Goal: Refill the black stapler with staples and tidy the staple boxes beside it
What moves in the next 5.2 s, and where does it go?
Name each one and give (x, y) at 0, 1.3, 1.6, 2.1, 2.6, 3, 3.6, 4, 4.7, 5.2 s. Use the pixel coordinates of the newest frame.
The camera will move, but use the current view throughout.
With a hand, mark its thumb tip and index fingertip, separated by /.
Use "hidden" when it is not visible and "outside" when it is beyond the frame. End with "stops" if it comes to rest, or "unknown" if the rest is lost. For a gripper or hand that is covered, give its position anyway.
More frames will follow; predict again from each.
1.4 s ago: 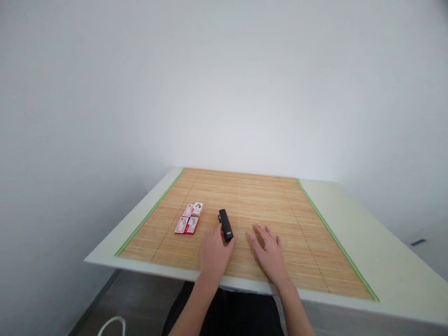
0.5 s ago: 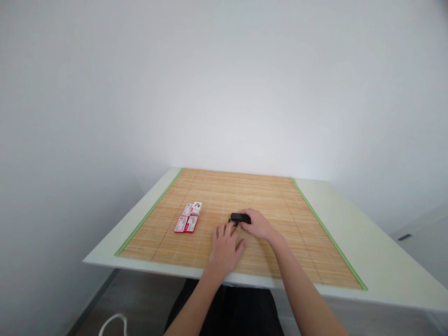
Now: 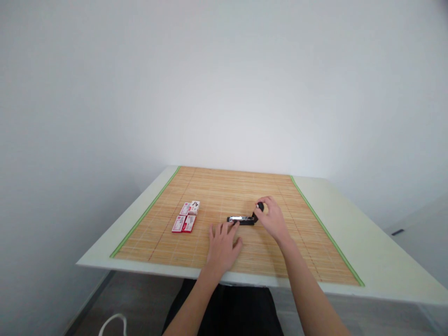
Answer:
black stapler: (246, 219) (254, 220) (254, 220) (254, 220) (254, 220) (254, 220) (254, 220) (254, 220) (253, 220) (257, 232)
red and white staple box: (188, 223) (239, 241) (242, 243) (242, 242) (244, 243) (233, 244) (242, 243) (244, 243) (242, 247) (242, 247)
strip of metal staples: hidden hidden hidden hidden (237, 243) (236, 241) (253, 241) (254, 243) (242, 243) (243, 229)
left hand: (239, 239)/(242, 224) (232, 249)/(239, 240) (235, 250)/(243, 234) (239, 251)/(242, 231) (233, 250)/(231, 238) (233, 250)/(231, 238) (233, 250)/(231, 239) (232, 251)/(233, 240) (231, 228)/(229, 218) (240, 237)/(237, 229)
right hand: (258, 210)/(258, 206) (258, 244)/(255, 235) (259, 244)/(256, 234) (252, 245)/(252, 229) (248, 243)/(245, 238) (238, 238)/(239, 242) (250, 240)/(249, 242) (253, 251)/(250, 239) (238, 246)/(237, 243) (247, 231)/(245, 229)

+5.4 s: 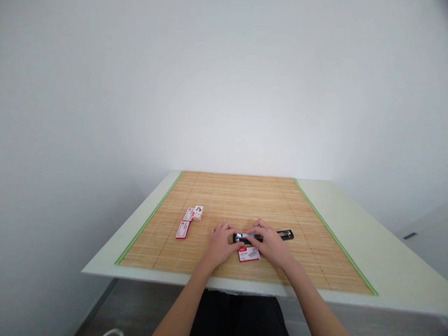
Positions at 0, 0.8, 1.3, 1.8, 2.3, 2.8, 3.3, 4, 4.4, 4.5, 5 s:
black stapler: (262, 237) (261, 238) (260, 238) (262, 237) (252, 237) (251, 236) (265, 238) (258, 245) stops
left hand: (245, 242)/(243, 235) (245, 242)/(241, 235) (244, 241)/(241, 234) (245, 243)/(241, 234) (245, 242)/(242, 234) (243, 240)/(241, 231) (252, 273)/(259, 246) (259, 270)/(251, 246) (256, 269)/(250, 249) (258, 270)/(251, 248) (189, 213)/(186, 212)
right hand: (249, 236)/(247, 235) (247, 235)/(245, 236) (253, 236)/(252, 238) (281, 229)/(281, 224) (256, 227)/(258, 225) (252, 239)/(249, 236) (262, 237)/(263, 238) (261, 249)/(257, 246) (262, 247)/(257, 244) (263, 248)/(258, 245) (266, 246)/(262, 241)

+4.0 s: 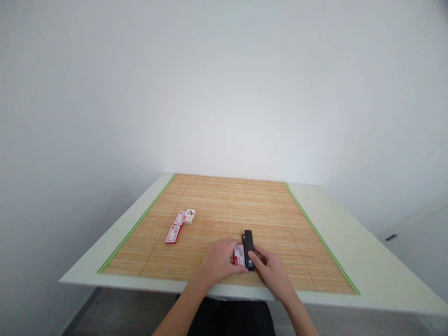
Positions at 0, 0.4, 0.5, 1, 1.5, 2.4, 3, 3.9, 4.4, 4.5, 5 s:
red and white staple box: (180, 218) (180, 218) (180, 218) (181, 217) (196, 218) (241, 255) (241, 255) hidden hidden hidden hidden
red and white staple box: (173, 234) (173, 234) (173, 234) (173, 234) (173, 234) (173, 234) (174, 235) (242, 253) stops
small white staple box: (190, 217) (190, 217) (190, 217) (190, 217) (190, 217) (190, 217) (190, 217) (190, 217) (195, 216) (201, 218) (236, 233)
left hand: (249, 275)/(242, 251) (247, 274)/(241, 253) (248, 274)/(242, 253) (180, 217)/(178, 216) (201, 225)/(196, 211) (248, 277)/(244, 249) (178, 244)/(178, 229) (250, 272)/(247, 244) (192, 211)/(192, 209) (202, 214)/(202, 212) (236, 230)/(235, 230)
right hand: (251, 253)/(248, 250) (253, 251)/(248, 249) (253, 252)/(249, 249) (256, 250)/(253, 245) (253, 253)/(252, 247) (253, 254)/(251, 248) (254, 253)/(253, 245) (252, 255)/(251, 248) (262, 252)/(258, 241) (259, 256)/(260, 241) (248, 269)/(253, 244)

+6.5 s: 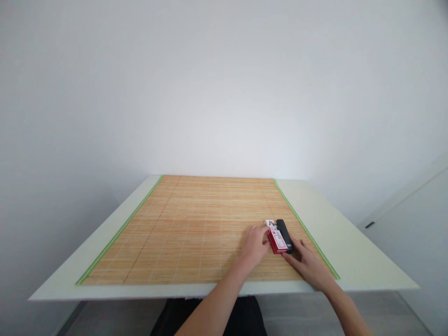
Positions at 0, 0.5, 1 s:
left hand: (270, 243)/(274, 230) (269, 243)/(272, 229) (257, 239)/(260, 226)
right hand: (287, 254)/(285, 236) (286, 254)/(285, 235) (290, 251)/(297, 229)

